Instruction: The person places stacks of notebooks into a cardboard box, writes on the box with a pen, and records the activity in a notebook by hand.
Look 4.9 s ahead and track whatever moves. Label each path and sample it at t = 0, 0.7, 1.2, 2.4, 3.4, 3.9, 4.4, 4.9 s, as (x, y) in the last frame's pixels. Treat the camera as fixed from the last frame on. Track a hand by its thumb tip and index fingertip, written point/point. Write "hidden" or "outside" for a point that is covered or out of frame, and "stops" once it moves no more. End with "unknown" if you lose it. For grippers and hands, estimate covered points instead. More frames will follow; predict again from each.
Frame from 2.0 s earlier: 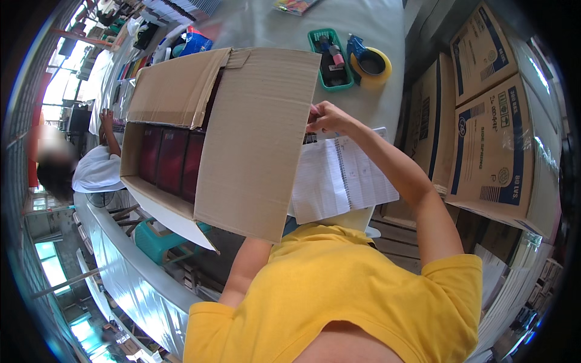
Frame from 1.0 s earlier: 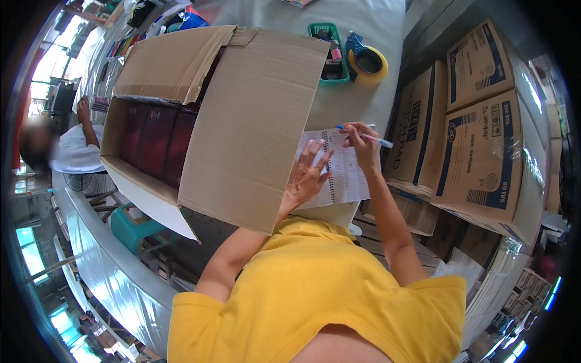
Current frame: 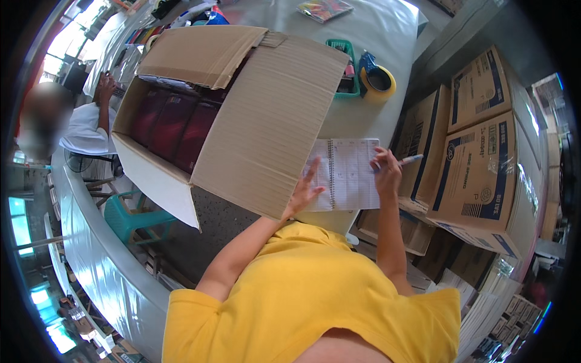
spiral record notebook with floral cover: (338, 175) (334, 191) (329, 179) stops
blue and pink pen: (399, 163) (374, 181) (376, 132) hidden hidden hidden (343, 339) outside
green plastic basket of supplies: (346, 69) (346, 69) (346, 69) (346, 68) (369, 193) (349, 282) (329, 349) outside
blue tape dispenser with yellow roll: (377, 79) (377, 79) (377, 79) (381, 77) (403, 201) (346, 314) (323, 358) outside
left hand: (326, 190)/(318, 159) (308, 217)/(295, 192) (324, 224)/(329, 196) (315, 242)/(315, 213) (277, 237)/(289, 209) (260, 361)/(273, 353) unknown
right hand: (388, 151)/(380, 154) (363, 199)/(363, 184) (378, 143)/(376, 139) (354, 79)/(365, 56) (384, 204)/(400, 182) (337, 298)/(363, 299) (312, 346)/(334, 357) outside

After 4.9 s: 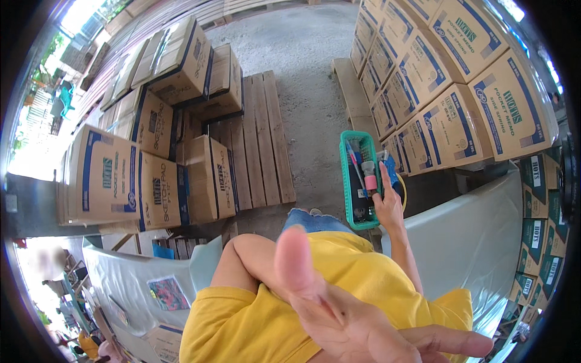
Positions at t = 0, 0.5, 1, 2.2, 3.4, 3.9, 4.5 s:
blue and pink pen: (355, 163) (368, 111) (338, 25) outside outside outside outside
green plastic basket of supplies: (360, 180) (370, 120) (339, 25) outside outside outside outside
blue tape dispenser with yellow roll: (394, 180) (397, 116) (356, 20) outside outside outside outside
left hand: (272, 270)/outside (311, 46)/(439, 27) outside outside outside outside outside
right hand: (376, 195)/(385, 164) (384, 139)/(392, 113) (350, 38)/(356, 24) outside outside outside outside

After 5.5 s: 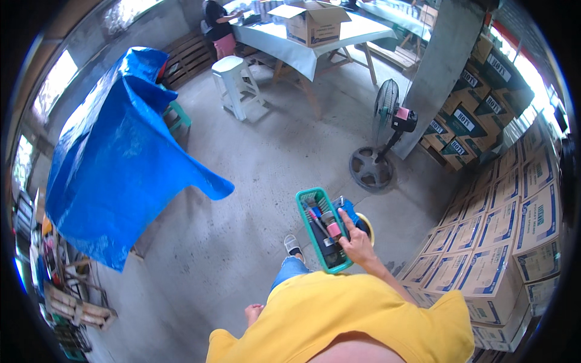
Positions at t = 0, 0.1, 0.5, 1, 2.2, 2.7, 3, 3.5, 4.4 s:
blue and pink pen: (317, 221) (317, 195) (315, 115) (306, 65) (339, 302) outside outside hidden hidden
green plastic basket of supplies: (323, 230) (322, 203) (317, 121) (307, 68) (327, 299) outside outside hidden hidden
blue tape dispenser with yellow roll: (356, 221) (355, 196) (340, 118) (327, 66) (308, 322) outside outside hidden hidden
left hand: (261, 302)/(260, 303) (251, 274)/(252, 276) (256, 158)/(252, 160) (250, 155)/(251, 155) (346, 226)/(346, 226) (387, 289)/(386, 286) (409, 350)/(409, 345) outside/(429, 362) outside
right hand: (342, 238)/(344, 210) (342, 213)/(345, 185) (329, 131)/(336, 111) (317, 75)/(324, 61) (304, 303)/(324, 325) outside outside unknown

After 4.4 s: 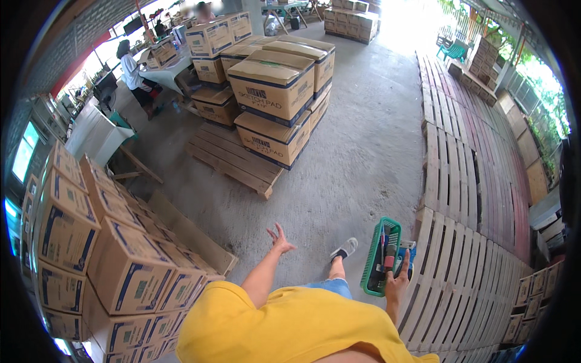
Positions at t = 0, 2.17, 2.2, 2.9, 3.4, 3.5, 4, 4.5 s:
blue and pink pen: (383, 245) (364, 34) (363, 34) (346, 23) (323, 13) (319, 13) (315, 10) (304, 3)
green plastic basket of supplies: (381, 256) (366, 36) (365, 35) (348, 24) (324, 14) (321, 13) (316, 10) (305, 3)
blue tape dispenser with yellow roll: (407, 259) (372, 33) (371, 32) (353, 22) (329, 12) (326, 11) (320, 8) (308, 1)
left hand: (293, 246)/(277, 227) (352, 22)/(354, 26) (351, 16)/(353, 20) outside outside outside outside outside
right hand: (391, 273)/(410, 249) (371, 37)/(372, 31) (370, 36)/(371, 31) (352, 25)/(353, 21) (329, 14)/(328, 11) (325, 14)/(325, 10) (319, 10)/(320, 7) (308, 3)/(308, 0)

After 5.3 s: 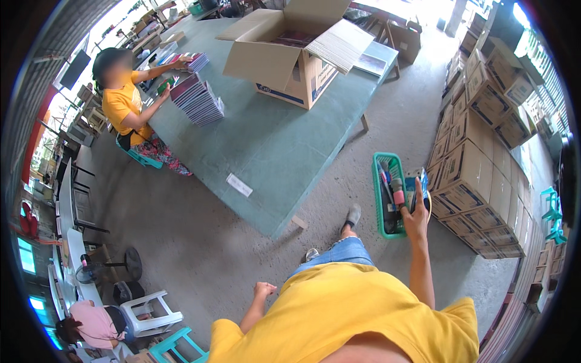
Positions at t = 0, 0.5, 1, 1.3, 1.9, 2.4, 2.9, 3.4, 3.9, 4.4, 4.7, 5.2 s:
blue and pink pen: (385, 181) (378, 65) hidden hidden hidden hidden hidden hidden hidden hidden hidden hidden
green plastic basket of supplies: (390, 195) (384, 69) (354, 45) hidden hidden hidden hidden hidden hidden hidden hidden hidden
blue tape dispenser with yellow roll: (418, 191) (406, 73) (366, 41) hidden hidden hidden hidden hidden hidden hidden hidden hidden
wrapped stack of maroon notebooks: (189, 92) (189, 92) (189, 92) (189, 92) (189, 92) (189, 92) (191, 95) (184, 50) (279, 18) (274, 33) stops
wrapped stack of maroon notebooks: (197, 103) (197, 103) (197, 103) (197, 103) (197, 103) (197, 103) (199, 107) (179, 74) (231, 41) (243, 36) (248, 27) (285, 15)
left hand: (275, 286)/(275, 288) (300, 215)/(302, 221) (321, 191)/(324, 199) (342, 197)/(340, 206) (295, 166)/(305, 177) (192, 119)/(199, 128) (182, 123)/(199, 131) (181, 68)/(159, 79) (243, 33)/(202, 53) (238, 39)/(230, 38) (234, 34)/(246, 18) (229, 29)/(209, 40)
right hand: (405, 206)/(420, 177) (395, 75)/(397, 54) (355, 41)/(353, 27) (342, 46)/(340, 36) (360, 111)/(355, 108) (159, 78)/(159, 69) (176, 94)/(188, 100) (195, 45)/(183, 53) (282, 22)/(270, 11) (271, 28)/(268, 28) (279, 7)/(266, 7) (281, 23)/(273, 4)

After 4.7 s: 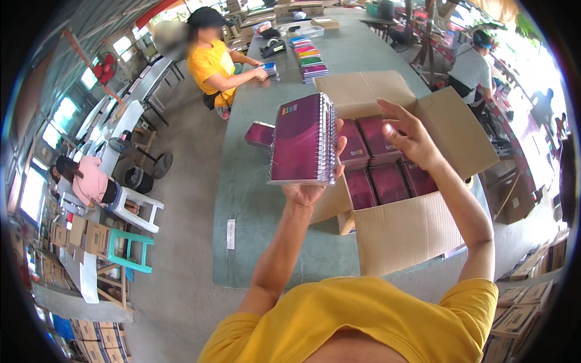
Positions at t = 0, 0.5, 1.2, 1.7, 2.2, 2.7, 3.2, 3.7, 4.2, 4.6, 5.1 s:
wrapped stack of maroon notebooks: (304, 141) (410, 118) (415, 137) (415, 137) (415, 137) (415, 137) (415, 137) (415, 137) (415, 137) (415, 137) hidden
wrapped stack of maroon notebooks: (261, 134) (261, 134) (261, 134) (267, 126) (229, 96) (372, 182) (396, 177) stops
wrapped stack of maroon notebooks: (264, 148) (264, 148) (264, 148) (268, 140) (201, 120) (244, 159) (406, 138) (427, 162) (427, 172) stops
left hand: (280, 140)/(322, 116) (280, 126)/(269, 111) (251, 157)/(261, 165) (250, 134)/(257, 138) (211, 113)/(196, 109) (221, 161)/(244, 135) (378, 156)/(357, 122) (306, 174)/(304, 148) (369, 161)/(371, 146) (374, 187)/(366, 174) (377, 216)/(375, 159)
right hand: (383, 128)/(381, 101) (396, 127)/(408, 90) (255, 121)/(267, 104) (259, 118)/(269, 128) (226, 91)/(224, 79) (356, 184)/(373, 153) (423, 123)/(409, 124) (407, 183)/(417, 167) (488, 270)/(487, 265) (492, 257)/(490, 255) (462, 192)/(463, 187)

